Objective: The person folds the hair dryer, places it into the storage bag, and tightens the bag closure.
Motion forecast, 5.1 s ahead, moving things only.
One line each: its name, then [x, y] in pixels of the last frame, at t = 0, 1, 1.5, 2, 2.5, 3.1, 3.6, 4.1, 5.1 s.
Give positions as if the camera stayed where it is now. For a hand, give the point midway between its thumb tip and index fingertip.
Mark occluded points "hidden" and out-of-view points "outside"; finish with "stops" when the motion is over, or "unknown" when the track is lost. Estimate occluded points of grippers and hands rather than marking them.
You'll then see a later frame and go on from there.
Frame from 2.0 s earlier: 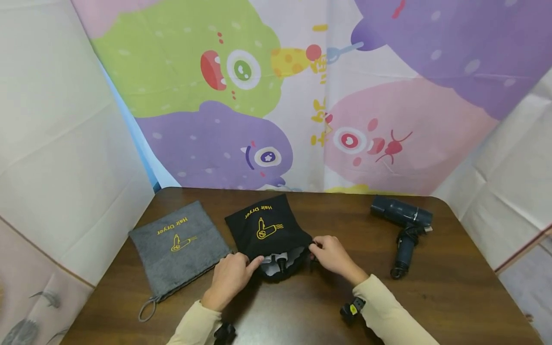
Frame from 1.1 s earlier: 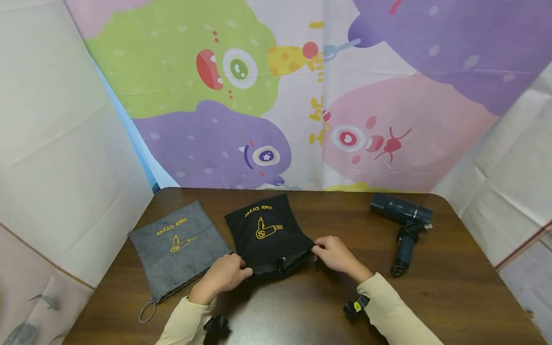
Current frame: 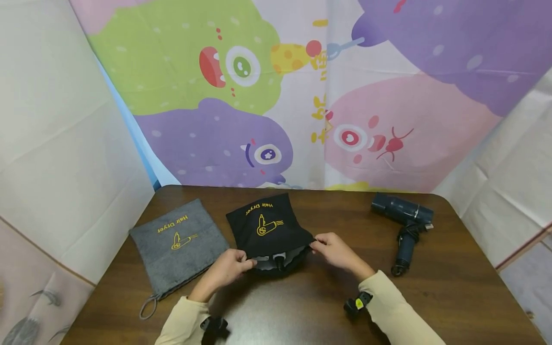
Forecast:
left hand: [247, 260] [240, 268] [226, 262] [215, 263] [220, 261] [220, 251] [221, 244] [223, 224] [251, 204]
right hand: [308, 245] [319, 245] [339, 234] [357, 230] [353, 230] [349, 224] [342, 216] [332, 205] [294, 197]

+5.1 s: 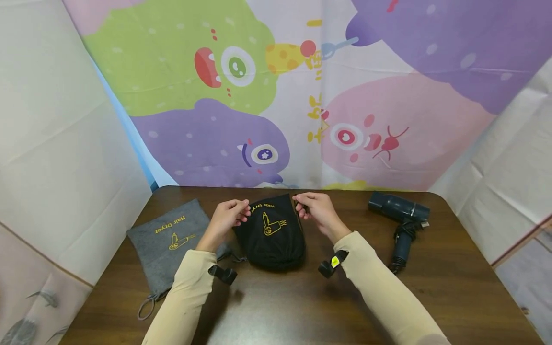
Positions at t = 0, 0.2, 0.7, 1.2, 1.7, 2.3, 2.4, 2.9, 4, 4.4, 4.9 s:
left hand: [248, 203] [251, 204] [258, 203] [261, 207] [263, 208] [269, 211] [270, 211] [287, 213] [315, 218] [317, 220] [319, 219]
right hand: [291, 197] [284, 199] [273, 203] [273, 205] [279, 207] [291, 205] [294, 204] [319, 205] [377, 217] [390, 230] [394, 239]

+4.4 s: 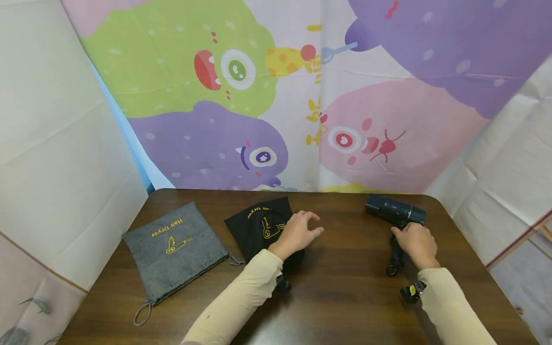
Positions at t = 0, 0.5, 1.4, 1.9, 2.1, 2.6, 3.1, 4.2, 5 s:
dark teal folding hair dryer: [400, 220] [401, 222] [378, 220] [364, 217] [359, 217] [353, 217] [350, 218] [345, 225] [333, 239]
left hand: [316, 222] [318, 221] [320, 222] [317, 214] [318, 210] [315, 208] [316, 209] [316, 215] [320, 227]
right hand: [388, 232] [392, 241] [376, 231] [367, 231] [364, 232] [361, 233] [361, 235] [362, 240] [356, 248]

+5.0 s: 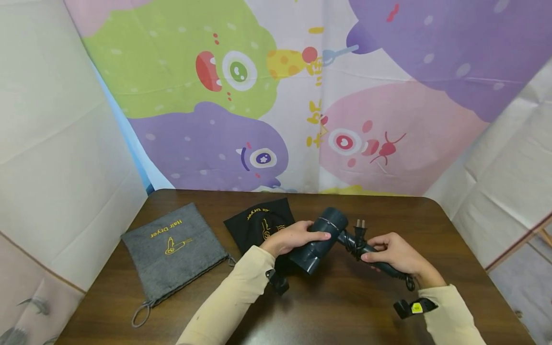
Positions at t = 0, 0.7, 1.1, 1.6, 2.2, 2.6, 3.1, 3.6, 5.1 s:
dark teal folding hair dryer: [333, 241] [326, 240] [323, 242] [319, 242] [318, 241] [320, 245] [320, 244] [316, 246] [308, 239]
left hand: [319, 229] [315, 226] [310, 226] [306, 225] [305, 221] [310, 227] [309, 226] [305, 228] [295, 221]
right hand: [355, 250] [348, 246] [342, 248] [339, 249] [329, 243] [330, 243] [330, 242] [327, 243] [321, 246]

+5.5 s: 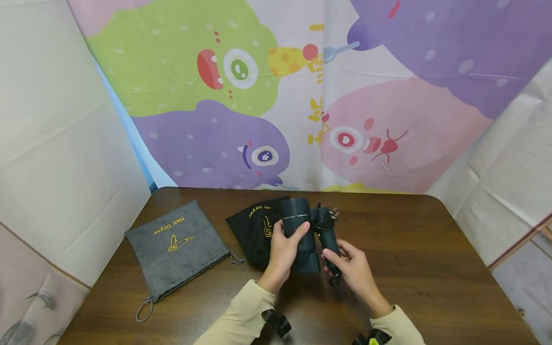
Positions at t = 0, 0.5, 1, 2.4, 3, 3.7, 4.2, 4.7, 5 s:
dark teal folding hair dryer: [308, 235] [308, 231] [309, 230] [299, 236] [292, 236] [279, 238] [272, 243] [266, 251] [264, 254]
left hand: [294, 218] [294, 215] [288, 210] [272, 210] [265, 211] [253, 216] [246, 220] [239, 228] [235, 231]
right hand: [320, 243] [322, 240] [324, 238] [315, 236] [308, 235] [295, 236] [288, 238] [282, 244] [279, 246]

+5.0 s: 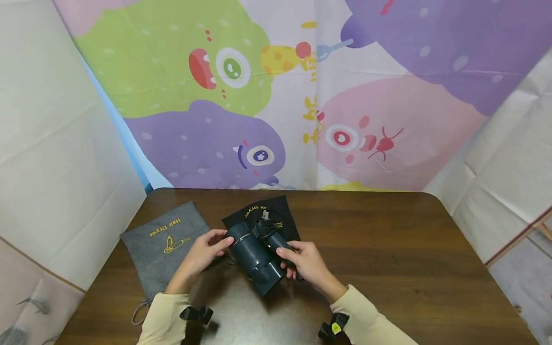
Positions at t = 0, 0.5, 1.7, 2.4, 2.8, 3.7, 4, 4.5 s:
dark teal folding hair dryer: [260, 255] [257, 258] [252, 267] [250, 269] [249, 269] [244, 270] [241, 271] [239, 276]
gray drawstring hair dryer bag: [172, 248] [172, 248] [172, 249] [171, 249] [172, 251] [181, 256] [186, 256] [190, 257]
left hand: [231, 232] [220, 234] [202, 262] [198, 258] [202, 249] [210, 238] [213, 236] [216, 235]
right hand: [275, 246] [273, 249] [267, 256] [265, 257] [263, 257] [259, 259] [257, 261] [253, 265]

